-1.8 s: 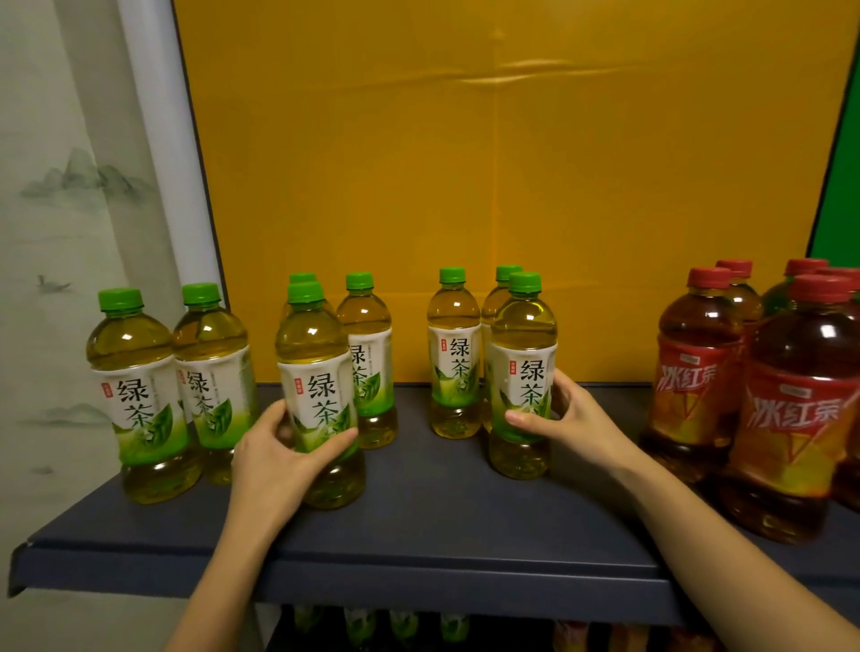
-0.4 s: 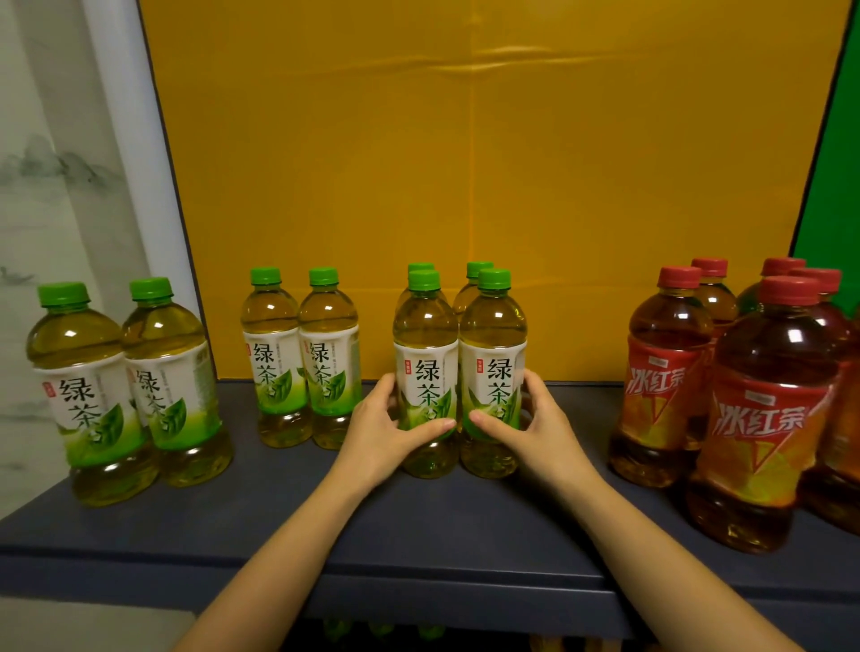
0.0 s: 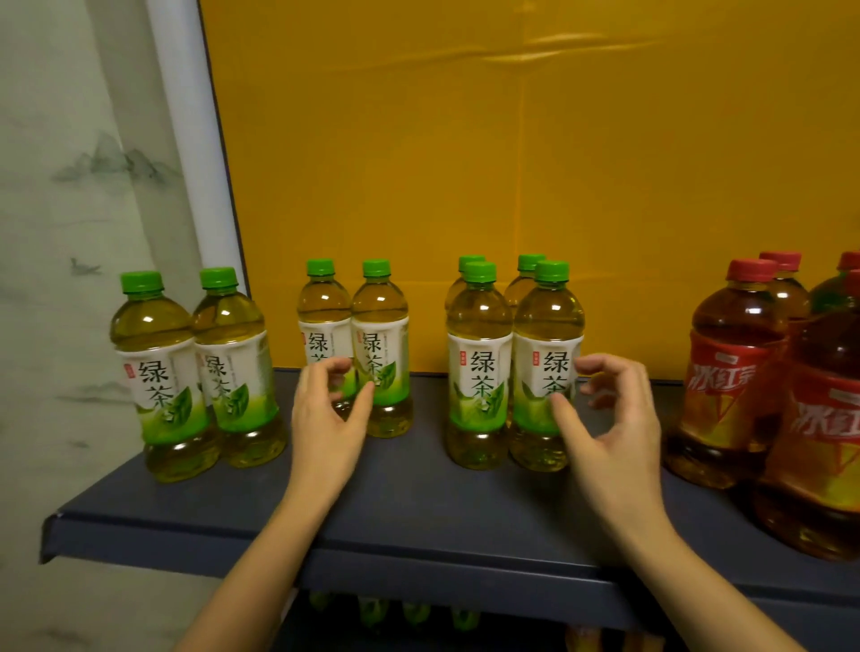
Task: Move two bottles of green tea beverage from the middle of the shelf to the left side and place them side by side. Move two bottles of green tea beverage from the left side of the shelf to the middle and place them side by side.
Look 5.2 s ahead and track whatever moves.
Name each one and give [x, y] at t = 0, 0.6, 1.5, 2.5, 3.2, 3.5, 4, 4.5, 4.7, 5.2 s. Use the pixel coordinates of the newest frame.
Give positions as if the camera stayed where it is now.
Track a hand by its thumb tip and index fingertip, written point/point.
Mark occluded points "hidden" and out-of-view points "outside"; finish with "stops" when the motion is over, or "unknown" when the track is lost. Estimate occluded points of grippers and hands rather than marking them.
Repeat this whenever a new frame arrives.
green tea bottle: [325, 347] [329, 344] [357, 340] [363, 292] stops
green tea bottle: [382, 350] [383, 348] [414, 344] [411, 296] stops
green tea bottle: [163, 380] [163, 380] [163, 380] [163, 380] [166, 380] [179, 378] [285, 368] [338, 367] [340, 366] [350, 363]
green tea bottle: [236, 370] [236, 370] [236, 370] [236, 370] [240, 370] [273, 367] [386, 370] [400, 370] stops
left hand: [372, 382]/[353, 357] [353, 406]/[310, 360] [380, 401]/[345, 357] [311, 431]/[305, 402] [200, 437]/[182, 388] [213, 433]/[195, 383] [315, 420]/[295, 368] [358, 425]/[341, 367] [355, 429]/[337, 373] [362, 423]/[342, 375]
right hand: [553, 392]/[573, 359] [360, 404]/[410, 358] [389, 402]/[428, 371] [363, 413]/[403, 365] [208, 420]/[271, 370] [241, 419]/[296, 371] [356, 425]/[399, 369] [369, 423]/[414, 373] [371, 422]/[422, 389] [373, 412]/[429, 361]

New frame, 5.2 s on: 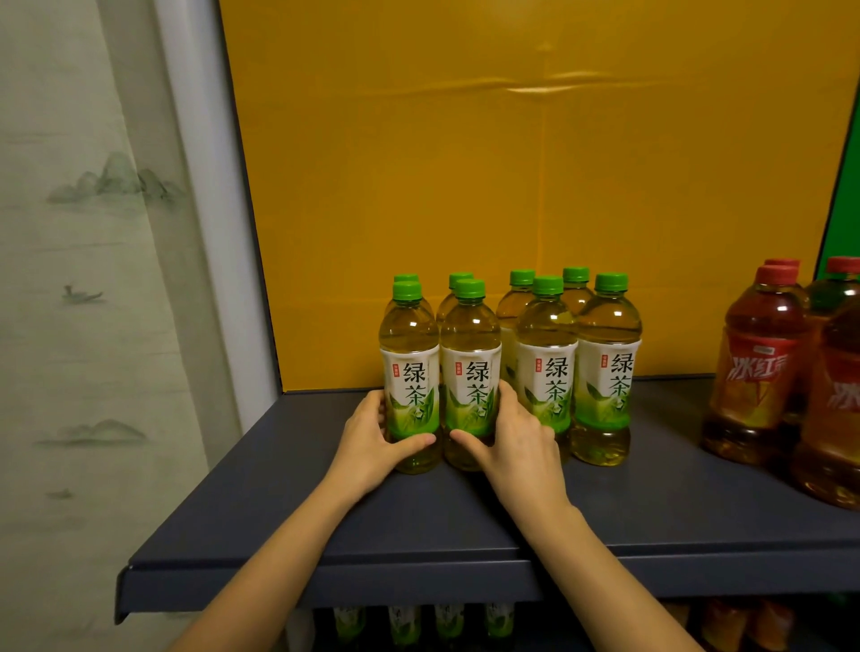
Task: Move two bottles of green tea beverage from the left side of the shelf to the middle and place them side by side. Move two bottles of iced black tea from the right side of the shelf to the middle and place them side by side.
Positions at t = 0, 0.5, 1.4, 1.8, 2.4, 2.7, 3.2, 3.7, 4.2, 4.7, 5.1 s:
iced black tea bottle: [755, 367] [755, 367] [755, 367] [755, 367] [706, 362] [673, 357] [666, 354] [667, 348] [673, 347] [683, 346] [764, 335]
iced black tea bottle: [832, 403] [832, 403] [832, 403] [817, 393] [788, 392] [726, 372] [701, 353] [705, 346] [709, 344] [719, 345] [736, 342]
left hand: [433, 436]/[404, 391] [436, 437]/[399, 387] [700, 457]/[681, 424] [780, 416]/[702, 352] [751, 402]/[689, 362] [705, 388]/[643, 354] [687, 389]/[630, 351] [688, 385]/[630, 348] [697, 385]/[632, 348] [697, 385]/[624, 338] [834, 398]/[791, 340]
right hand: [451, 424]/[496, 370] [455, 422]/[497, 372] [825, 426]/[851, 389] [833, 441]/outside [816, 429]/[840, 366] [741, 408]/[764, 352] [711, 385]/[735, 350] [709, 376]/[725, 349] [708, 373]/[730, 350] [723, 384]/[749, 347] outside/[854, 396]

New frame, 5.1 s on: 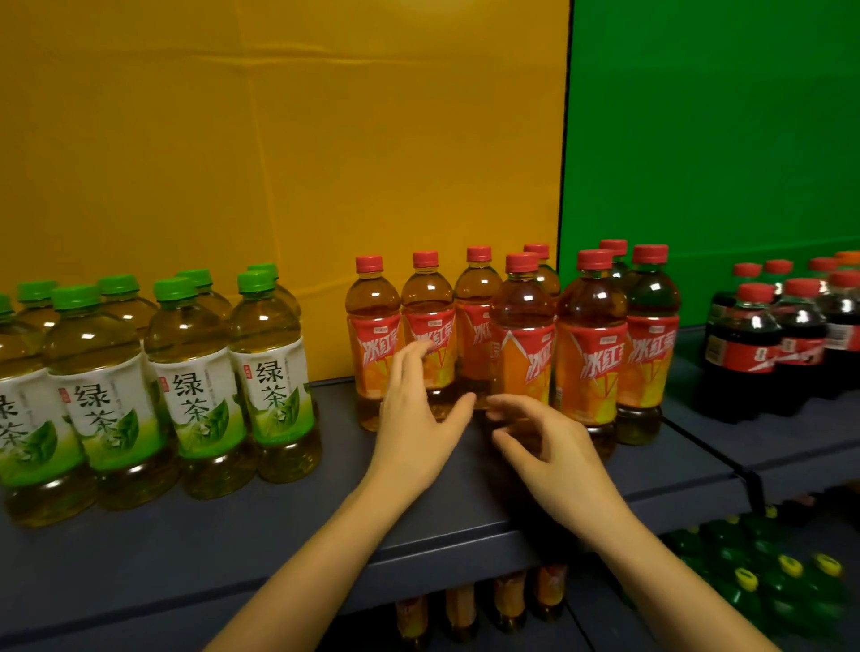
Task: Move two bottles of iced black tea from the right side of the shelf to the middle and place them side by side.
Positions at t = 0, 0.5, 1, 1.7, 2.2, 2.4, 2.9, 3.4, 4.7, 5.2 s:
iced black tea bottle: [523, 352] [514, 355] [488, 367] [395, 378] [372, 372] stops
iced black tea bottle: [591, 356] [593, 356] [596, 358] [501, 365] [440, 362] stops
left hand: [470, 391]/[439, 334] [569, 366]/[489, 330] [531, 388]/[478, 336] [459, 410]/[399, 362] [416, 409]/[378, 358] [413, 409]/[377, 362] [416, 408]/[372, 362] [392, 385]/[372, 354] [515, 386]/[458, 345] [540, 379]/[533, 350]
right hand: [493, 428]/[484, 387] [579, 407]/[617, 341] [573, 410]/[614, 340] [488, 407]/[520, 329] [430, 405]/[462, 334] [421, 406]/[452, 343] [414, 404]/[451, 343] [506, 368]/[519, 338] [513, 360]/[545, 331] [566, 391]/[569, 335]

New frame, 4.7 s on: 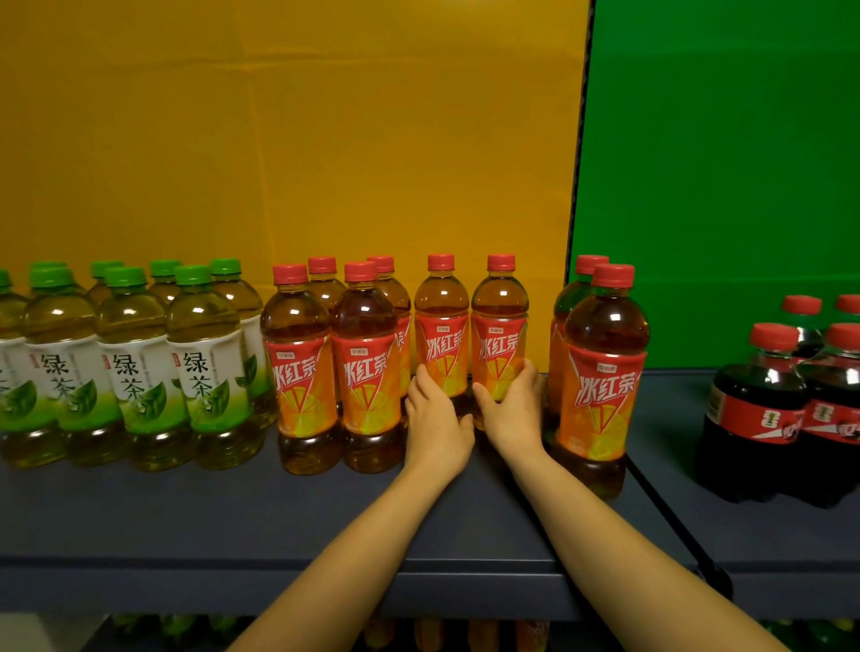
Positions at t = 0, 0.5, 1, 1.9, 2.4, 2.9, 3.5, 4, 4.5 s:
iced black tea bottle: [571, 321] [571, 321] [571, 321] [557, 370] [445, 378] [437, 377] stops
iced black tea bottle: [601, 382] [601, 382] [597, 385] [671, 366] [533, 378] [512, 374] [505, 365] stops
left hand: [471, 411]/[417, 358] [483, 407]/[481, 374] [563, 406]/[538, 354] [586, 417]/[538, 367] [480, 426]/[439, 376] [470, 439]/[404, 366] [463, 420]/[405, 359] [463, 426]/[396, 360] [346, 421]/[258, 358]
right hand: [476, 382]/[524, 354] [494, 426]/[514, 363] [545, 423]/[605, 377] [622, 395]/[654, 361] [497, 409]/[525, 363] [480, 430]/[521, 366] [479, 422]/[516, 370] [475, 424]/[513, 367] [452, 434]/[513, 351]

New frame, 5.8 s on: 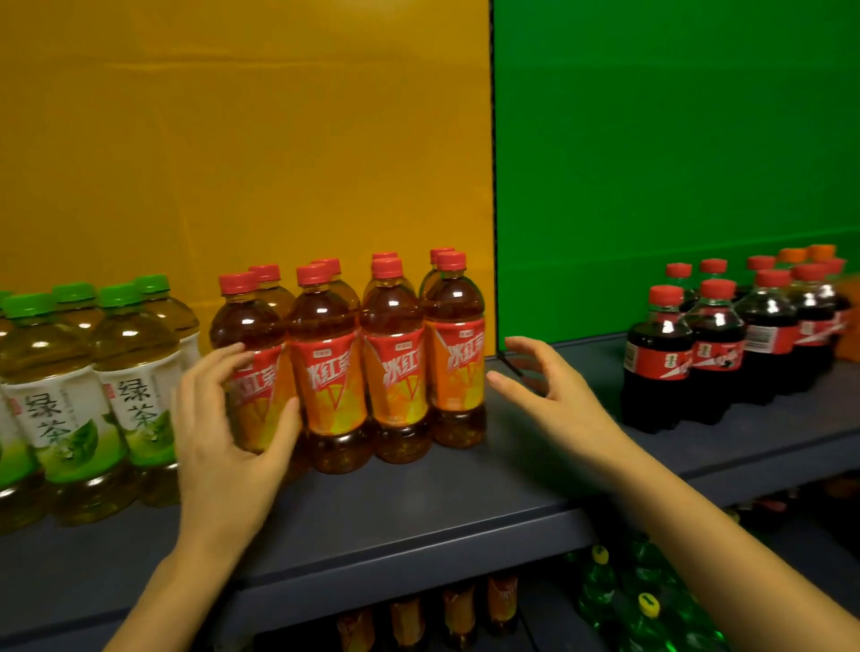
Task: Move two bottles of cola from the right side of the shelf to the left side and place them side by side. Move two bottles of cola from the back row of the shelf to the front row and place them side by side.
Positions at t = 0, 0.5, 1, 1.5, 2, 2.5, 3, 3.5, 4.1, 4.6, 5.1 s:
small cola bottle: [657, 360] [657, 360] [656, 360] [617, 352] [580, 340] [571, 334] [571, 334] [621, 309] stops
small cola bottle: [714, 352] [714, 352] [719, 350] [665, 343] [625, 330] [619, 325] [620, 325] [622, 312] stops
small cola bottle: [680, 289] [680, 289] [680, 289] [680, 289] [680, 289] [680, 289] [680, 289] [680, 289] [682, 318] [674, 321] [695, 332]
left hand: [298, 396]/[255, 352] [654, 400]/[604, 352] [696, 393]/[640, 342] [650, 386]/[605, 332] [610, 369]/[567, 326] [596, 364]/[557, 329] [597, 360]/[551, 324] [649, 333]/[630, 299] [698, 339]/[647, 294] [692, 317]/[650, 287] [716, 334]/[676, 294]
right hand: [486, 373]/[500, 331] [732, 360]/[751, 328] [713, 393]/[714, 335] [657, 377]/[660, 330] [617, 359]/[628, 316] [610, 352]/[619, 315] [616, 352]/[622, 316] [703, 358]/[697, 338] [772, 343]/[791, 282] [768, 343]/[776, 284] [762, 376]/[784, 301]

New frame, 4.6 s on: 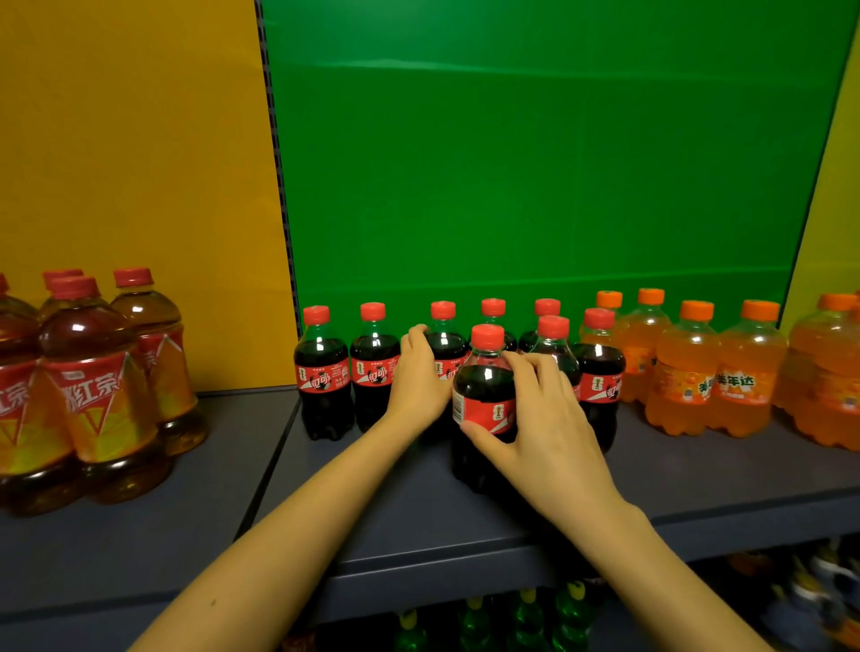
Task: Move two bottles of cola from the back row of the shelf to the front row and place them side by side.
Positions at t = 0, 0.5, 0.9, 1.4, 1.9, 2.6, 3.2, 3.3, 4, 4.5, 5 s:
small cola bottle: [443, 368] [416, 388] [332, 405] [308, 403] [311, 399] stops
small cola bottle: [485, 409] [483, 414] [425, 402] [388, 393] [386, 393] [377, 392] stops
small cola bottle: [497, 329] [497, 329] [497, 329] [497, 329] [497, 329] [497, 329] [497, 329] [497, 329] [468, 367] [439, 370] [439, 366]
small cola bottle: [555, 360] [555, 360] [555, 360] [555, 360] [555, 360] [555, 360] [555, 360] [555, 360] [544, 393] [496, 375] [490, 363]
left hand: [464, 365]/[429, 326] [443, 393]/[408, 340] [361, 414]/[326, 352] [337, 435]/[300, 347] [331, 440]/[304, 371] [332, 429]/[281, 358] [476, 427]/[465, 385] [493, 413]/[470, 360] [493, 393]/[457, 362] [467, 394]/[419, 361] [462, 392]/[419, 356]
right hand: [459, 415]/[495, 341] [450, 456]/[504, 363] [394, 442]/[443, 357] [357, 429]/[401, 360] [364, 440]/[398, 380] [353, 437]/[390, 381] [531, 412]/[571, 372] [532, 416]/[578, 363] [518, 431]/[560, 354] [484, 412]/[518, 356] [480, 398]/[505, 362]

